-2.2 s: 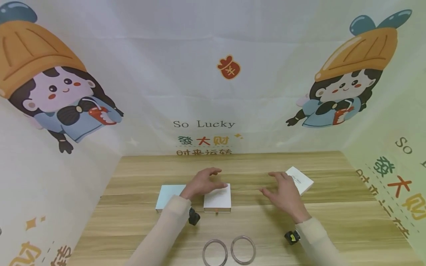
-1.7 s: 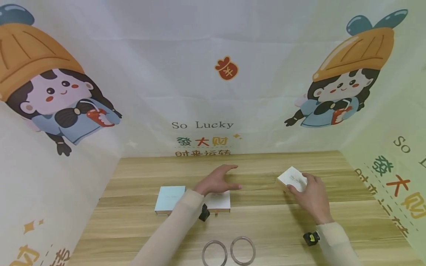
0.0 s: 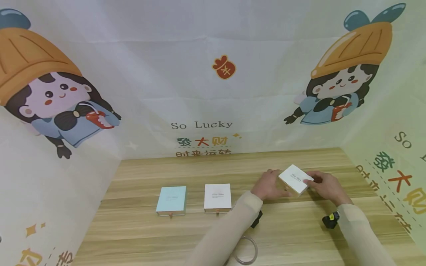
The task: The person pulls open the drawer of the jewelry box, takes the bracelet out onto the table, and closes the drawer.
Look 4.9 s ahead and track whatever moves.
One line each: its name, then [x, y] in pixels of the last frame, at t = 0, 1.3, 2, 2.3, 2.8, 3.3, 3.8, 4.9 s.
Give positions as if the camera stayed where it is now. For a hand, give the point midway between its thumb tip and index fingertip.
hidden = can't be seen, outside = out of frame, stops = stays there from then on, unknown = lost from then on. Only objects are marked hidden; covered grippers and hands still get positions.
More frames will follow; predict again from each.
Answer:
white jewelry box with drawer: [296, 180] [297, 182] [294, 189] [293, 190] [293, 190] stops
left hand: [276, 180] [279, 182] [275, 184] [275, 185] [271, 179] [266, 181] [268, 190] [269, 189]
right hand: [293, 175] [293, 179] [291, 189] [291, 189] [286, 180] [280, 185] stops

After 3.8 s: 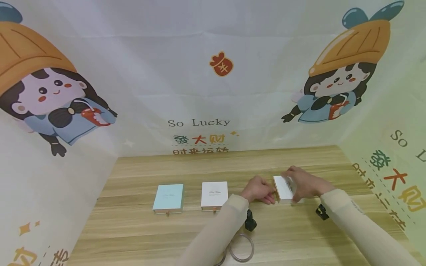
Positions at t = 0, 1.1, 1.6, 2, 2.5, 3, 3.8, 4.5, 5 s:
white jewelry box with drawer: [286, 188] [286, 188] [285, 188] [285, 188] [283, 188] [282, 189] [280, 188] stops
left hand: [265, 188] [266, 187] [264, 187] [261, 186] [258, 186] [255, 185] [251, 187] [248, 188] [246, 188]

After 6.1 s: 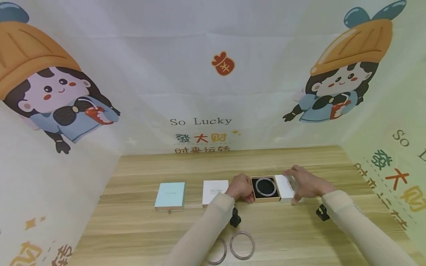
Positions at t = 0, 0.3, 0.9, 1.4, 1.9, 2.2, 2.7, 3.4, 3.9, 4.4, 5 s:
left hand: [243, 186] [243, 187] [254, 176] [263, 183] [264, 184] [262, 184] [261, 185] [262, 189] [264, 190] [265, 184] [267, 191]

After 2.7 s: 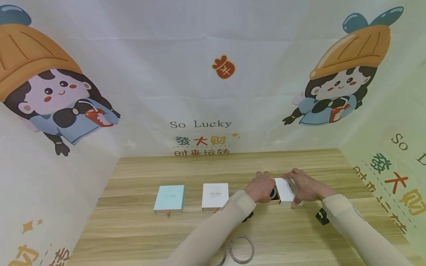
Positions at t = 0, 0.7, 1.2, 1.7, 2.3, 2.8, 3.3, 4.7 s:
translucent bangle bracelet: [270, 191] [271, 191] [271, 191] [269, 189] [271, 196] [274, 213] [275, 234] [275, 245]
left hand: [261, 188] [262, 192] [264, 192] [265, 187] [266, 193] [269, 210] [271, 228] [273, 238]

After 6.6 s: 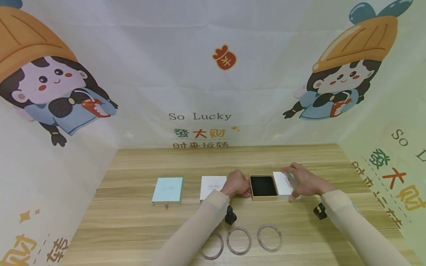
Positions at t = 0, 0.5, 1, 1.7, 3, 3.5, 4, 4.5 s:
white jewelry box with drawer: [274, 185] [274, 185] [274, 184] [277, 184] [280, 185] [282, 185] stops
left hand: [241, 183] [241, 181] [241, 182] [245, 182] [254, 182] [259, 183] [264, 184] [264, 182]

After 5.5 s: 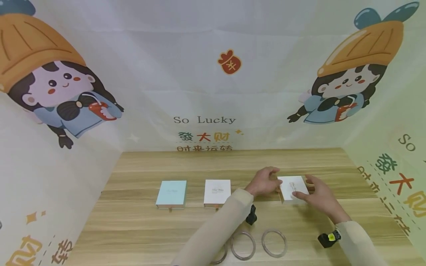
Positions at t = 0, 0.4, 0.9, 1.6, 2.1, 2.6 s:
white jewelry box with drawer: [293, 188] [294, 189] [293, 188] [283, 187] [276, 189] [271, 192]
left hand: [271, 172] [274, 174] [273, 178] [264, 183] [257, 187] [253, 190]
right hand: [288, 180] [291, 188] [291, 188] [281, 183] [273, 180] [267, 180]

